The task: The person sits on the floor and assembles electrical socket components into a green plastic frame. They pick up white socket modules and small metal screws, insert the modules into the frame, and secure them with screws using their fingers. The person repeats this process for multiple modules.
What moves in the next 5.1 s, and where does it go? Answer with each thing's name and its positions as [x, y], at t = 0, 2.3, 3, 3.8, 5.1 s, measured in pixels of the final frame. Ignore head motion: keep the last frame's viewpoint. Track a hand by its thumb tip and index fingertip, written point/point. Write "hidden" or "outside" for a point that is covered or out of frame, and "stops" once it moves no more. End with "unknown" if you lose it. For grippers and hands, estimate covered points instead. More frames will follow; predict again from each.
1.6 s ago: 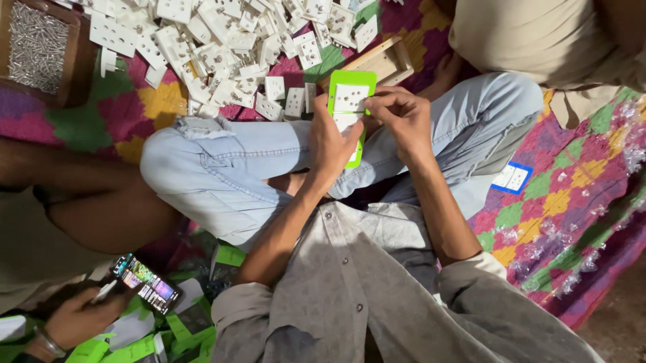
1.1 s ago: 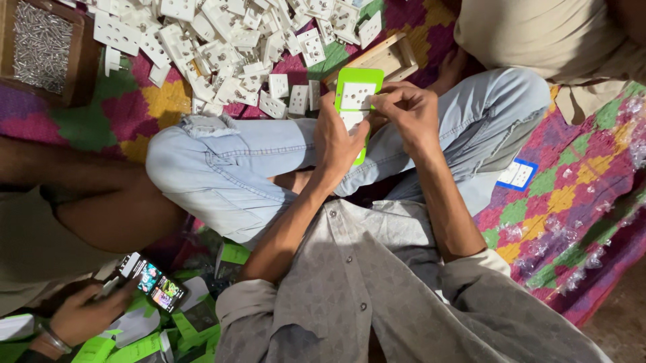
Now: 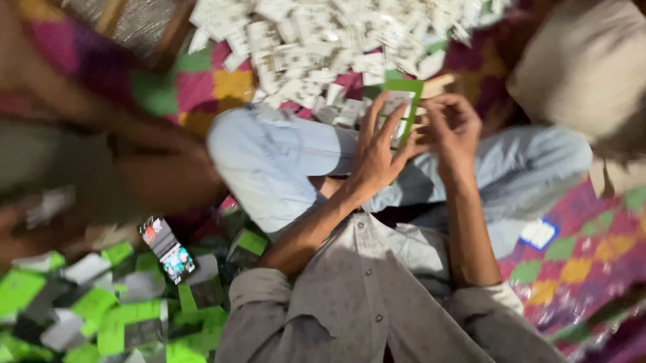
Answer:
green plastic frame with white socket modules: [397, 119] [379, 130] [383, 118] [385, 121] [390, 120]
left hand: [410, 136]/[401, 106] [311, 77]/[326, 57] [368, 114]/[377, 92] [380, 119]/[381, 92] [388, 128]/[388, 98]
right hand: [430, 103]/[433, 101] outside [407, 98]/[407, 90] [397, 97]/[403, 87] [412, 96]/[422, 96]

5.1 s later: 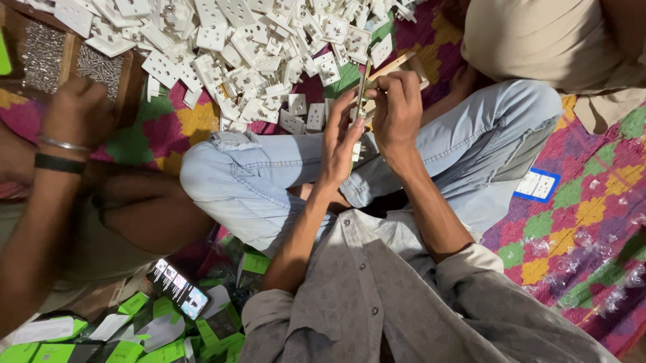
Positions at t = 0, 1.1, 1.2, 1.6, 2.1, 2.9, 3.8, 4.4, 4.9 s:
left hand: [360, 121]/[353, 92] [359, 122]/[353, 92] [355, 120]/[351, 93] [353, 119]/[348, 92] [353, 121]/[348, 93] [355, 123]/[350, 93] [374, 130]/[375, 105] [373, 132]/[370, 106] [358, 131]/[353, 98]
right hand: [374, 85]/[382, 83] [370, 86]/[378, 88] [368, 88]/[374, 87] [366, 94]/[370, 84] [367, 93]/[372, 84] [369, 92]/[375, 89] [389, 103]/[375, 101] [386, 103]/[374, 102] [375, 105]/[381, 97]

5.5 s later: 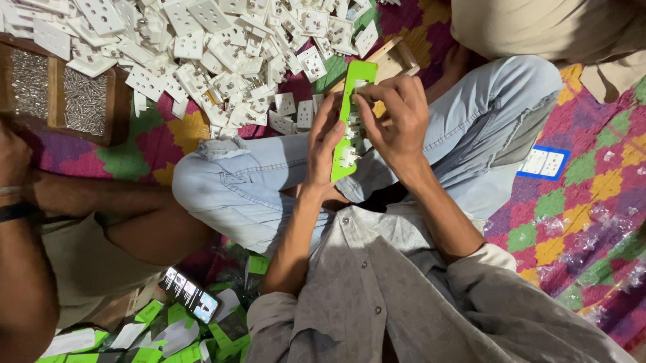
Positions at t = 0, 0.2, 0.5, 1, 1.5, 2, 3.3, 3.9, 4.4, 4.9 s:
right hand: [359, 98]/[366, 89] [360, 99]/[366, 89] [359, 98]/[365, 86] [369, 94]/[367, 85] [377, 96]/[374, 87] [364, 98]/[365, 92] stops

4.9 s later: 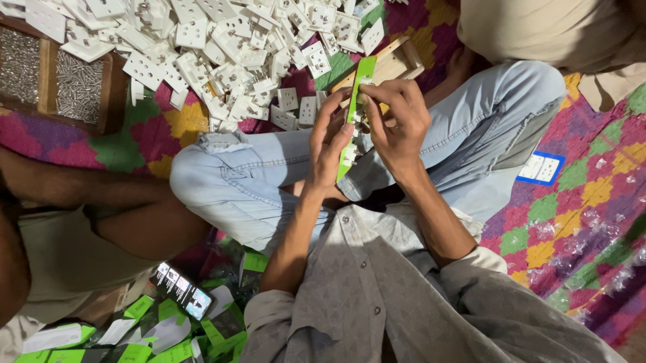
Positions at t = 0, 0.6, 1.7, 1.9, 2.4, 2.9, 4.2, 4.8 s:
green plastic frame with white socket modules: [354, 118] [353, 119] [354, 118] [352, 119] [352, 118] [320, 108] [350, 94] [350, 116]
left hand: [349, 128]/[342, 93] [348, 126]/[341, 94] [350, 125]/[341, 93] [347, 126]/[338, 94] [344, 122]/[341, 88] [304, 103]/[306, 76] [335, 87]/[338, 62] [340, 109]/[350, 77]
right hand: [365, 95]/[366, 85] [361, 95]/[366, 87] [363, 93]/[372, 88] [362, 92]/[368, 87] [382, 84]/[384, 86] [377, 83]/[377, 75] [295, 31]/[282, 6] [365, 90]/[353, 62]

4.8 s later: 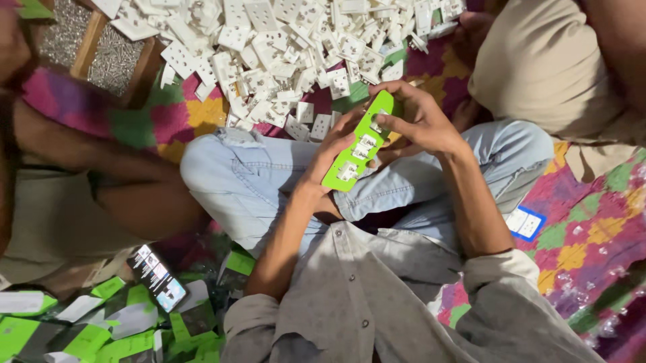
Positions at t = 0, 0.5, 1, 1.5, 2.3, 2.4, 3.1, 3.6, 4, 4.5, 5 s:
green plastic frame with white socket modules: [360, 142] [359, 146] [361, 148] [362, 154] [364, 178] [364, 181] [356, 171] [357, 172] [364, 173] [379, 141] [377, 113]
small metal screw: hidden hidden hidden hidden hidden hidden [417, 127] [417, 110] hidden hidden hidden
left hand: [352, 134]/[366, 108] [351, 136]/[363, 111] [352, 139]/[363, 112] [354, 156]/[359, 120] [337, 170]/[362, 155] [334, 172]/[362, 154] [326, 177]/[355, 143] [326, 180]/[356, 142] [335, 181]/[365, 149] [368, 150]/[389, 117] [388, 130]/[366, 77]
right hand: [378, 122]/[372, 95] [375, 125]/[373, 100] [376, 124]/[376, 105] [384, 138]/[378, 128] [386, 152]/[376, 153] [381, 143]/[374, 148] [423, 125]/[423, 122] [426, 112]/[423, 110] [410, 105]/[412, 100] [361, 107]/[363, 96] outside

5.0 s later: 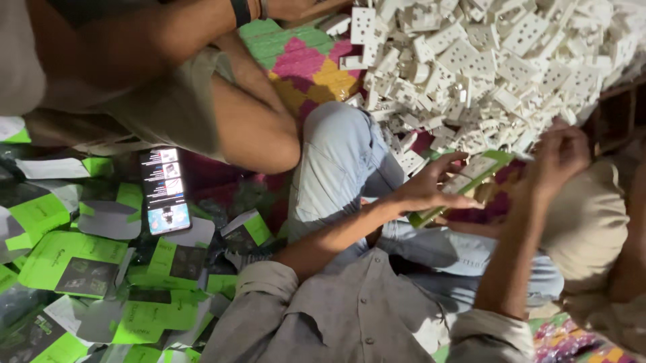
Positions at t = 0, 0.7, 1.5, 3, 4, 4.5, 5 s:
green plastic frame with white socket modules: [460, 188] [473, 166] [443, 179] [432, 178] [430, 183] hidden hidden
left hand: [466, 207]/[466, 155] [465, 221]/[453, 170] [451, 189]/[439, 149] [439, 199]/[451, 155] [439, 164]/[446, 147] unknown
right hand: [544, 120]/[540, 124] outside [502, 109]/[512, 109] [453, 173]/[462, 174] outside outside outside

